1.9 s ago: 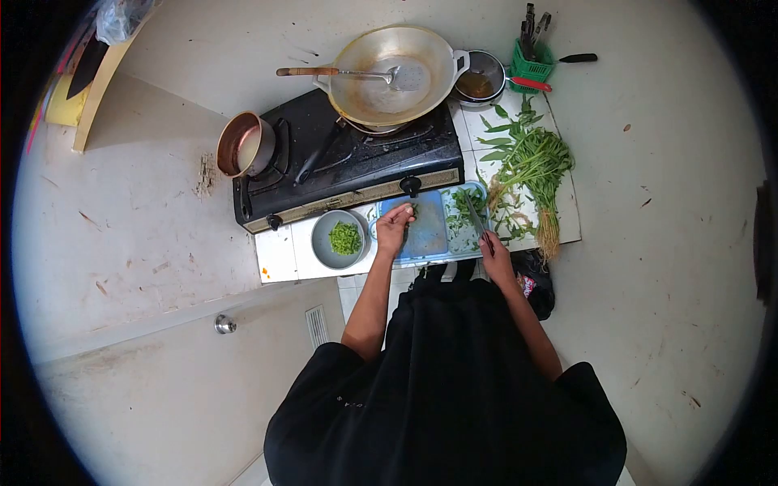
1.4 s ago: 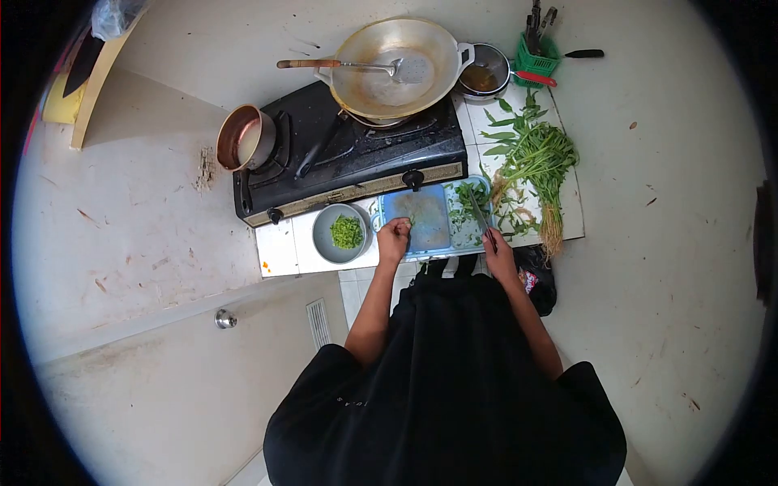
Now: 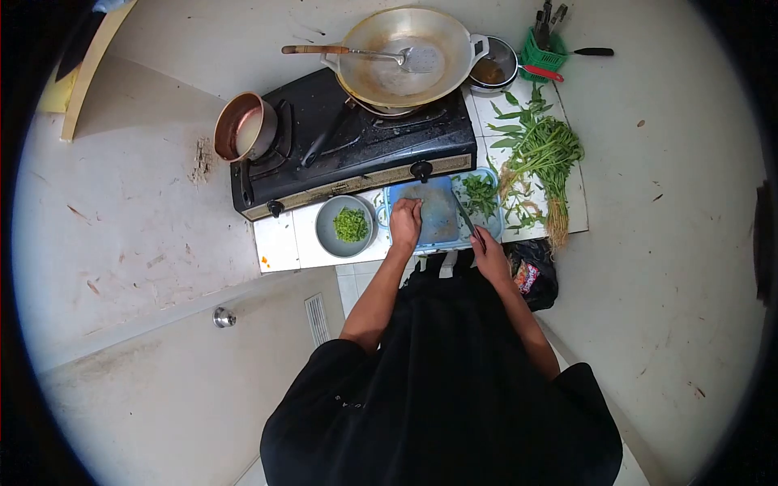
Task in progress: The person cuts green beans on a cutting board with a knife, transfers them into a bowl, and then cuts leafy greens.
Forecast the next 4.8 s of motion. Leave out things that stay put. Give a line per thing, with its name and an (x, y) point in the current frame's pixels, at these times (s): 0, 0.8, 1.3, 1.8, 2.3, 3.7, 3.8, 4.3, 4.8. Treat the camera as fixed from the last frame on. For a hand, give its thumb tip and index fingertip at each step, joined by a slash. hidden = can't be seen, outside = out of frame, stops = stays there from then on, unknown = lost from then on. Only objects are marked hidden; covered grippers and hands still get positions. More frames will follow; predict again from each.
kitchen knife with dark red handle: (467, 219) (440, 216) (430, 207) (437, 215) (435, 213) (436, 215) (436, 215) (431, 212) (423, 206)
right hand: (472, 235)/(475, 223) (453, 229)/(452, 219) (442, 220)/(441, 209) (446, 227)/(446, 217) (448, 226)/(445, 215) (447, 226)/(444, 215) (447, 226)/(444, 215) (442, 223)/(438, 211) (437, 219)/(433, 208)

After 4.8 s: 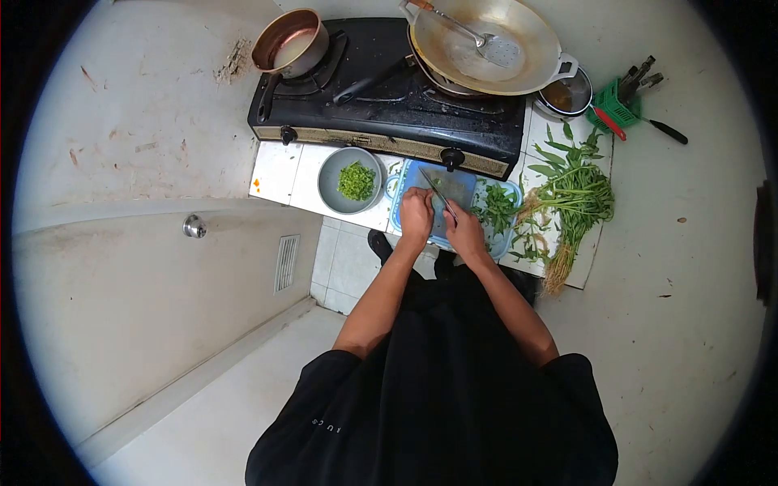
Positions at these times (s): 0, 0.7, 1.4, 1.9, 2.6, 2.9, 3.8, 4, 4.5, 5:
kitchen knife with dark red handle: (439, 194) (445, 205) (445, 206) (442, 204) (449, 208) (447, 211) (446, 212) (446, 213) (447, 213) (446, 204)
right hand: (447, 213)/(448, 200) (450, 217)/(451, 206) (453, 220)/(454, 208) (449, 218)/(450, 206) (455, 219)/(456, 207) (456, 226)/(456, 214) (452, 229)/(453, 218) (454, 228)/(455, 218) (453, 227)/(454, 217) (451, 220)/(453, 211)

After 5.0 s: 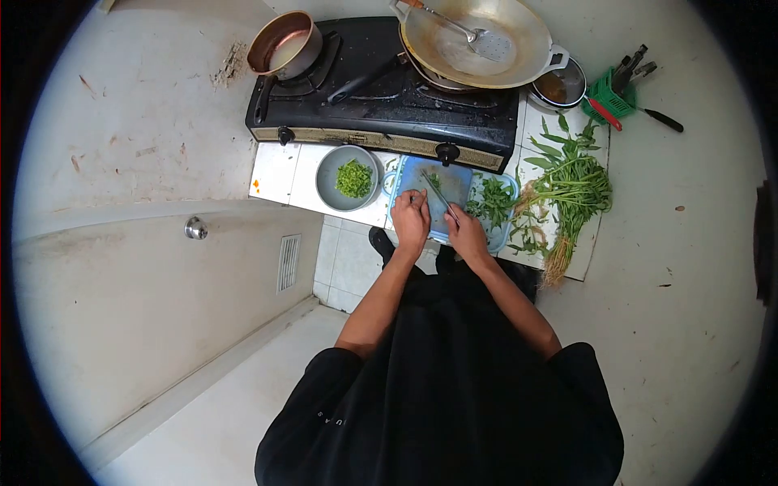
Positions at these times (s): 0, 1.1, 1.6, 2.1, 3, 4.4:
kitchen knife with dark red handle: (442, 198) (500, 224) (528, 231) (529, 223) (535, 231) (524, 222)
few green leafy sprigs: hidden hidden (510, 200) (447, 194) stops
left hand: (422, 200)/(424, 188) (482, 196)/(480, 193) (511, 197)/(508, 197) (451, 195)/(439, 192) (487, 215)/(483, 216) (477, 191)/(470, 184)
right hand: (448, 214)/(449, 205) (502, 242)/(506, 234) (522, 251)/(525, 244) (524, 241)/(526, 235) (529, 247)/(531, 241) (523, 239)/(524, 235)

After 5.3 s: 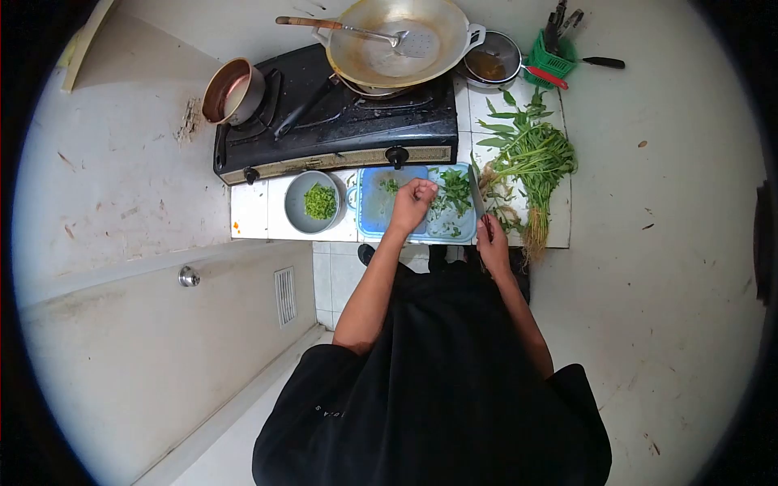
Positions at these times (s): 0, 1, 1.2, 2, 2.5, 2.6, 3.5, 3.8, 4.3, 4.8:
kitchen knife with dark red handle: (479, 204) (438, 191) (440, 190) (449, 191) (452, 190) (451, 190) (452, 192) (450, 192) (447, 194) (411, 225)
few green leafy sprigs: (403, 199) (403, 199) (410, 197) (407, 197) (403, 205) (400, 207) (397, 208) (397, 209) (397, 209) (361, 210)
left hand: (436, 187)/(434, 186) (422, 225)/(422, 223) (409, 205)/(410, 199) (401, 202)/(400, 194) (397, 202)/(405, 197) (396, 198)/(401, 195) (397, 207)/(397, 202) (405, 210)/(403, 209) (399, 209)/(398, 204) (359, 205)/(358, 206)
right hand: (480, 218)/(480, 218) (431, 214)/(439, 203) (431, 213)/(441, 202) (439, 213)/(447, 202) (442, 211)/(452, 200) (442, 211)/(451, 201) (443, 211)/(451, 201) (442, 213)/(450, 203) (441, 215)/(448, 205) (422, 236)/(425, 228)

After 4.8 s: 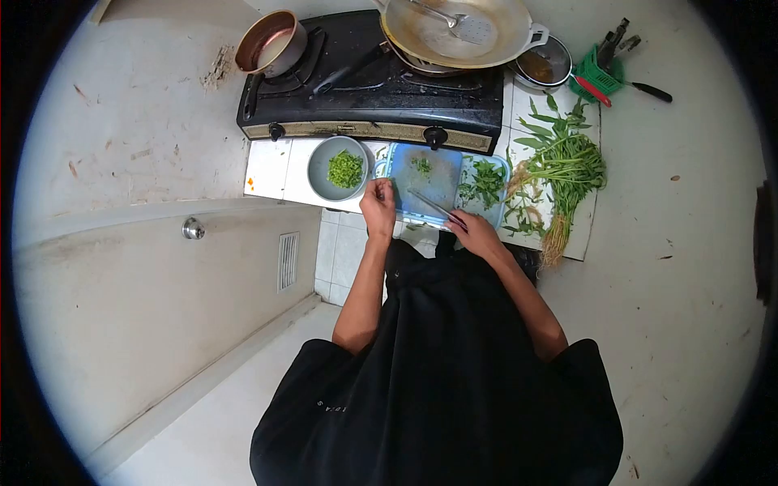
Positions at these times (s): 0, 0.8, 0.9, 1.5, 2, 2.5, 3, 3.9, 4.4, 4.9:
kitchen knife with dark red handle: (438, 209) (436, 195) (436, 194) (431, 195) (425, 192) (424, 193) (423, 191) (424, 195) (419, 193) (419, 191)
few green leafy sprigs: (389, 185) (407, 183) stops
left hand: (389, 180)/(387, 180) (407, 183)/(407, 177) (406, 182)/(405, 177) (406, 181)/(404, 177) (405, 181)/(405, 178) (406, 181)/(403, 179) (405, 184)/(404, 179) (404, 184)/(403, 179) stops
right hand: (448, 222)/(451, 215) (444, 207)/(448, 199) (444, 207)/(447, 200) (439, 208)/(443, 203) (434, 208)/(439, 204) (435, 205)/(439, 204) (432, 203)/(436, 200) (431, 209)/(437, 205) (429, 208)/(433, 205) (427, 204)/(430, 202)

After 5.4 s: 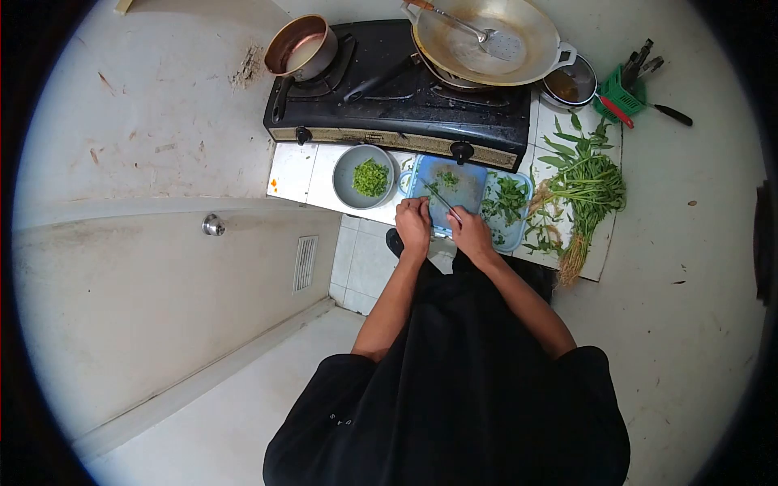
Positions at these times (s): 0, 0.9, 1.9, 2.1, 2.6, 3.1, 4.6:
kitchen knife with dark red handle: (444, 202) (446, 211) (442, 207) (441, 210) (443, 213) (442, 206) (465, 195)
right hand: (450, 214)/(454, 212) (454, 224)/(459, 222) (449, 221)/(453, 218) (447, 221)/(453, 221) (449, 226)/(454, 224) (447, 220)/(452, 220) (470, 207)/(475, 206)

